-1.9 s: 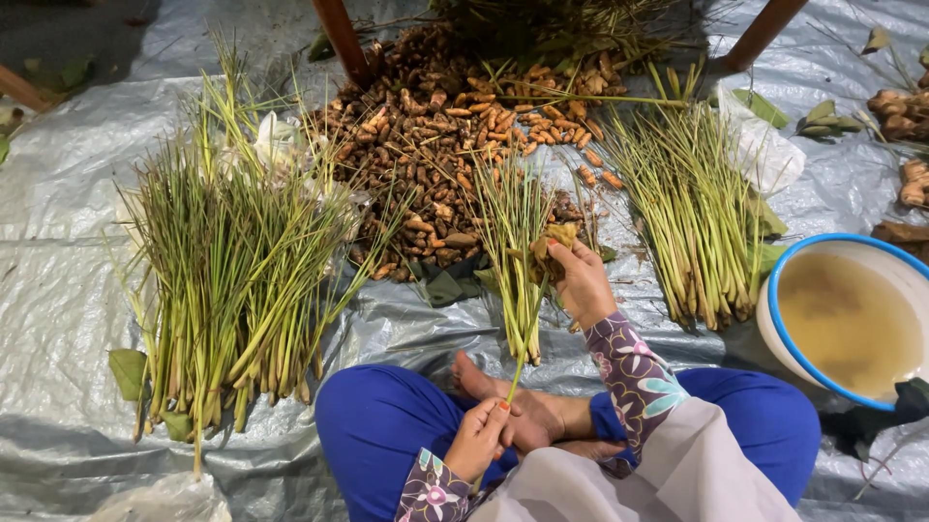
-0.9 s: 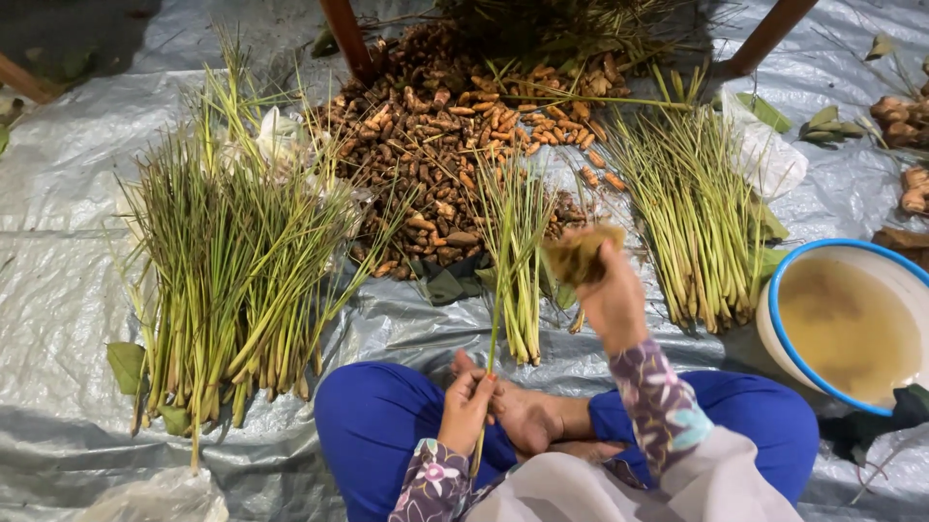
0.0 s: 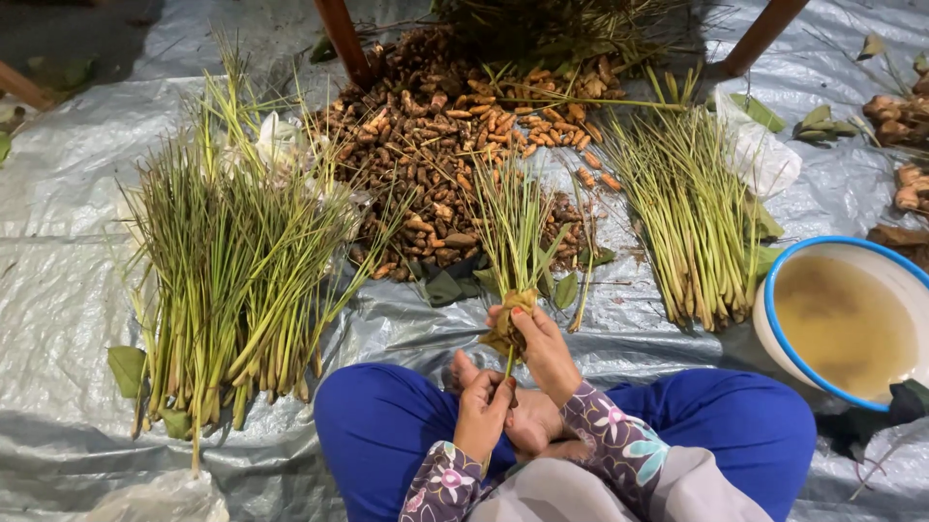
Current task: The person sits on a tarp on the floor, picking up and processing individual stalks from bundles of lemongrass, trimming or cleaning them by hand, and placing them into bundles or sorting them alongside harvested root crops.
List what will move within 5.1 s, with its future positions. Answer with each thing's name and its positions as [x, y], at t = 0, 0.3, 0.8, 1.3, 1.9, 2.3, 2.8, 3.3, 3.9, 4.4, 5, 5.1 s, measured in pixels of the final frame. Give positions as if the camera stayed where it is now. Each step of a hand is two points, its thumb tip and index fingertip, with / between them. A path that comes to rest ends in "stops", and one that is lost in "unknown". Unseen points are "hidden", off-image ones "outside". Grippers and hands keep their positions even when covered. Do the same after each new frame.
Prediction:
yellow-brown wiping rag: [508, 325] [514, 309] [526, 297] [531, 288] [540, 271] [550, 258] [552, 252] [616, 243] [505, 339] [523, 306] [545, 268] [550, 258]
slender green lemongrass stalk: [512, 345] [519, 337] [524, 337] [527, 336] [530, 333] [532, 331] [533, 330] [499, 337] [508, 328] [519, 338] [530, 336] [530, 336]
left hand: [512, 380]/[508, 393] [514, 386]/[511, 399] [515, 397]/[518, 403] [512, 404]/[511, 413] [510, 412]/[511, 420] [510, 417]/[508, 426] [508, 417]/[507, 426] [491, 394]/[492, 413] [506, 365]/[513, 380] [509, 380]/[523, 396] [509, 401]/[522, 421] [509, 402]/[522, 420]
right hand: [516, 311]/[501, 307] [524, 296]/[508, 291] [536, 279]/[521, 277] [544, 269]/[528, 265] [549, 258]/[533, 256] [555, 250]/[541, 246] [562, 243]/[549, 237] [645, 232]/[637, 217] [506, 334]/[494, 322] [525, 291]/[513, 292] [549, 262]/[536, 256] [556, 254]/[545, 245]

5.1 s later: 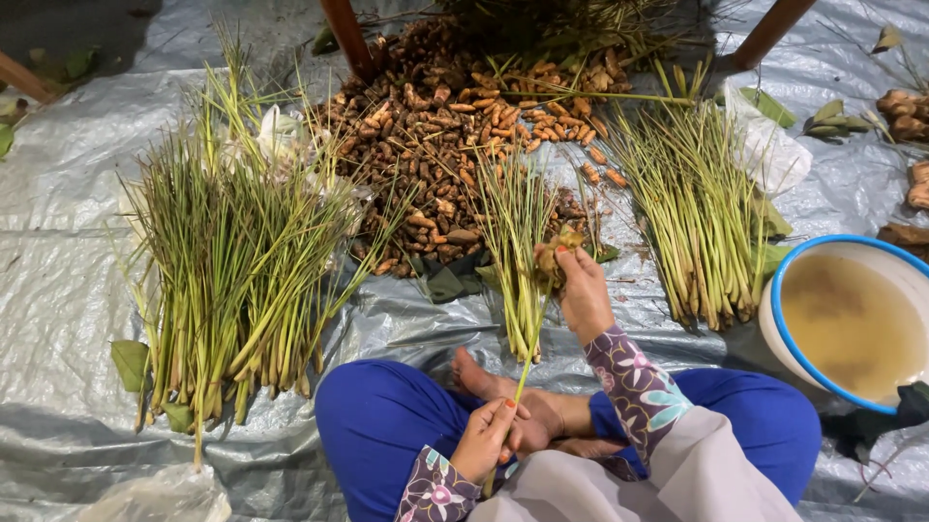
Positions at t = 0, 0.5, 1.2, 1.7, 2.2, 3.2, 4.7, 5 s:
yellow-brown wiping rag: [556, 255] [618, 285] [576, 369] [598, 338] [683, 309] [660, 309] [601, 351] [554, 341]
slender green lemongrass stalk: [534, 334] [499, 300] [503, 264] hidden hidden hidden hidden hidden
left hand: [512, 400]/[525, 418] [495, 345]/[507, 336] [519, 294]/[504, 280] [520, 304]/[509, 287] [508, 311]/[495, 310] [590, 309]/[594, 310] [548, 353]/[533, 316] [541, 355]/[542, 322]
right hand: [561, 252]/[550, 242] [621, 271]/[629, 268] [575, 359]/[577, 353] [592, 346]/[601, 327] [673, 317]/[681, 312] [655, 315]/[660, 303] [620, 351]/[626, 324] [559, 363]/[563, 336]

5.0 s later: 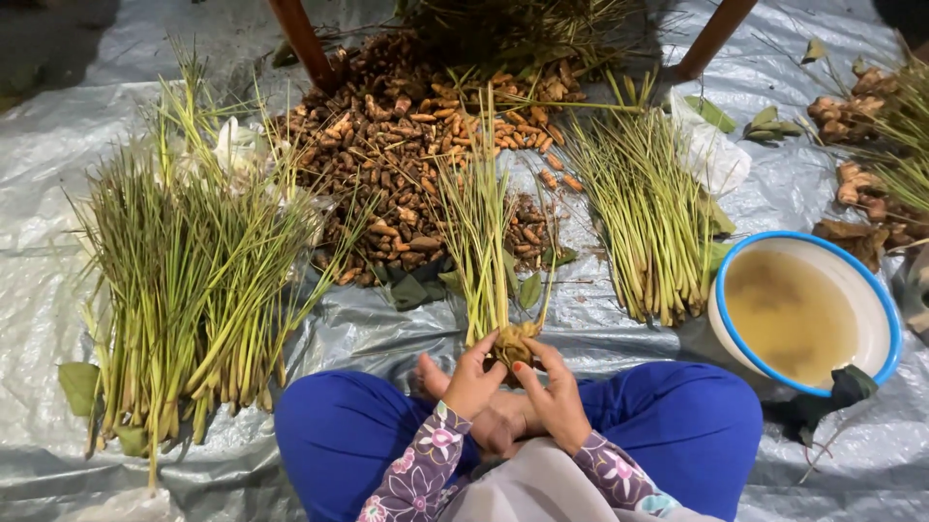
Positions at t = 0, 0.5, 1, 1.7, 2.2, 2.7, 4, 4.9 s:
yellow-brown wiping rag: [514, 345] [510, 343] [540, 307] [510, 350] [511, 342] [514, 333] [508, 333] [494, 346]
pale thick-based lemongrass stalk: [496, 254] [513, 248] [534, 254] [511, 239] [509, 256] [518, 255] [522, 273] [493, 281]
left hand: [503, 360]/[505, 327] [504, 371]/[504, 346] [509, 376]/[510, 358] [494, 364]/[493, 355] [506, 376]/[505, 364] [506, 376]/[510, 365] [497, 383]/[514, 377] [485, 374]/[499, 361]
right hand: [520, 367]/[523, 340] [514, 349]/[519, 336] [545, 310]/[548, 292] [506, 357]/[513, 340] [513, 341]/[519, 329] [526, 326]/[520, 314] [507, 341]/[507, 324] [500, 357]/[496, 335]

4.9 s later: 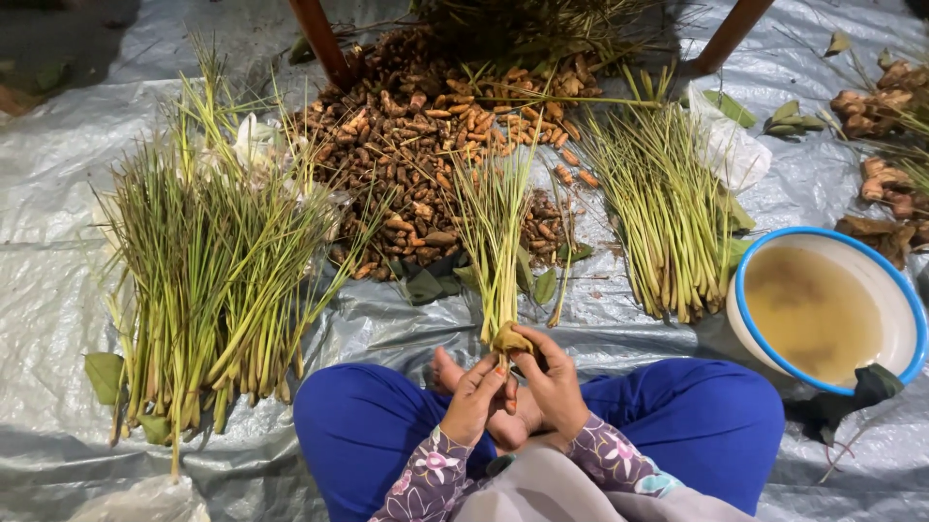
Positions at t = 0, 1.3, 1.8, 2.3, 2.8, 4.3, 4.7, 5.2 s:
yellow-brown wiping rag: [512, 341] [522, 331] [522, 331] [523, 329] [519, 320] [518, 302] [540, 306] [494, 348]
pale thick-based lemongrass stalk: [511, 276] [518, 279] [526, 275] [522, 283] [518, 291] [519, 282] [508, 293] [500, 292]
left hand: [503, 368]/[516, 355] [504, 373]/[512, 357] [512, 384]/[522, 361] [520, 384]/[526, 363] [516, 378]/[525, 371] [510, 388]/[513, 363] [492, 363]/[499, 359] [485, 353]/[494, 335]
right hand: [518, 351]/[514, 330] [530, 344]/[517, 329] [525, 339]/[523, 321] [526, 339]/[523, 321] [522, 328]/[519, 310] [523, 311]/[522, 290] [545, 311]/[545, 290] [502, 356]/[492, 335]

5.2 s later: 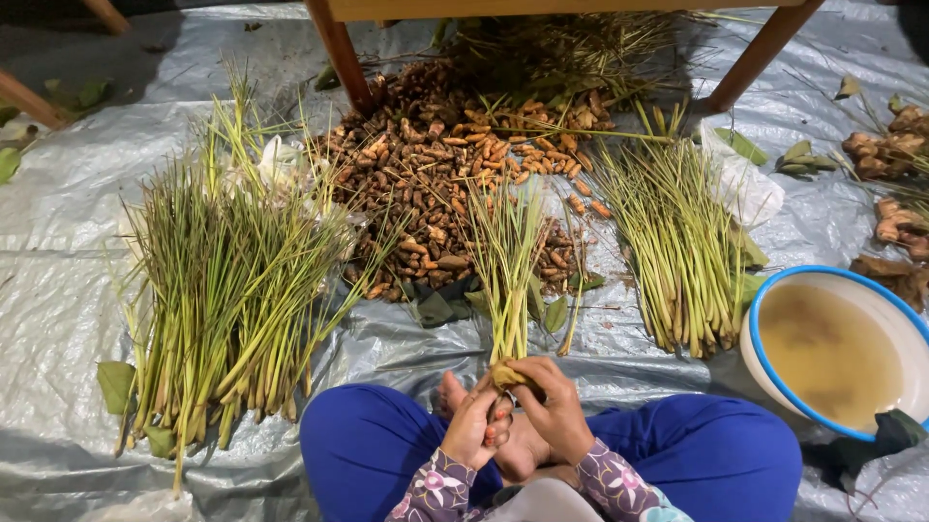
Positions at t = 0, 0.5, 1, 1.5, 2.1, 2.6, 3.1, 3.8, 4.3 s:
yellow-brown wiping rag: [509, 376] [518, 351] [533, 326] [533, 345] [512, 370] [526, 352] [515, 366] [523, 353] [536, 341]
pale thick-based lemongrass stalk: [515, 319] [522, 315] [532, 312] [514, 318] [517, 329] [528, 327] [517, 348] [522, 358] [526, 359]
left hand: [499, 380]/[509, 362] [504, 391]/[512, 373] [514, 398]/[522, 396] [499, 385]/[510, 378] [500, 398]/[514, 384] [507, 407]/[516, 375] [512, 382]/[517, 385] [516, 399]/[523, 372] [514, 401]/[525, 387]
right hand: [517, 384]/[508, 362] [526, 357]/[521, 338] [536, 333]/[534, 314] [539, 353]/[529, 340] [515, 379]/[511, 357] [529, 357]/[526, 339] [519, 372]/[512, 355] [529, 358]/[525, 341] [540, 343]/[537, 329]

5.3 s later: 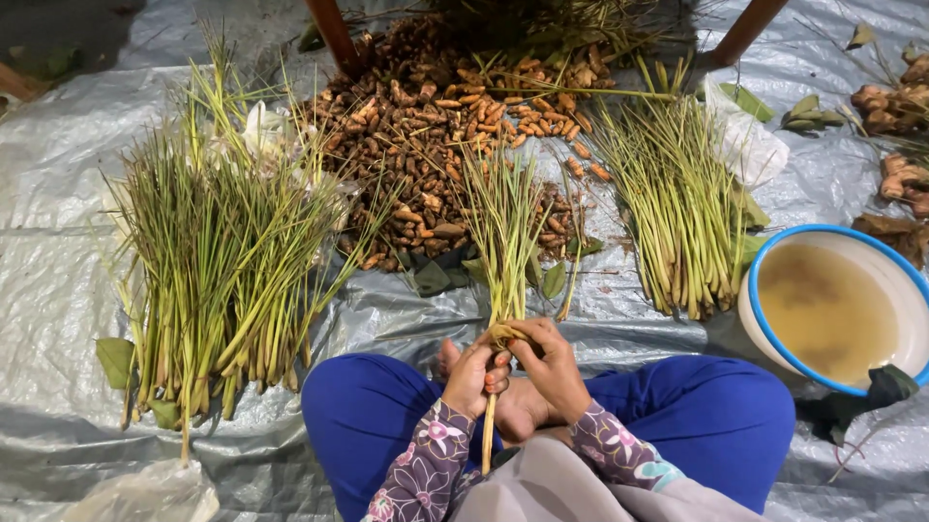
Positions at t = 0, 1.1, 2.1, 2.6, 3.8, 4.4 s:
yellow-brown wiping rag: [508, 335] [541, 303] [530, 310] [514, 320] stops
pale thick-based lemongrass stalk: [501, 322] [497, 321] [517, 333] [508, 334] stops
left hand: [498, 342]/[508, 330] [492, 341]/[502, 323] [511, 360]/[524, 335] [512, 341]/[522, 338] [506, 336]/[511, 329] [518, 343]/[517, 328]
right hand: [511, 342]/[507, 323] [541, 314]/[536, 298] [530, 314]/[527, 302] [519, 325]/[517, 306] [513, 334]/[512, 309] [511, 329]/[540, 306]

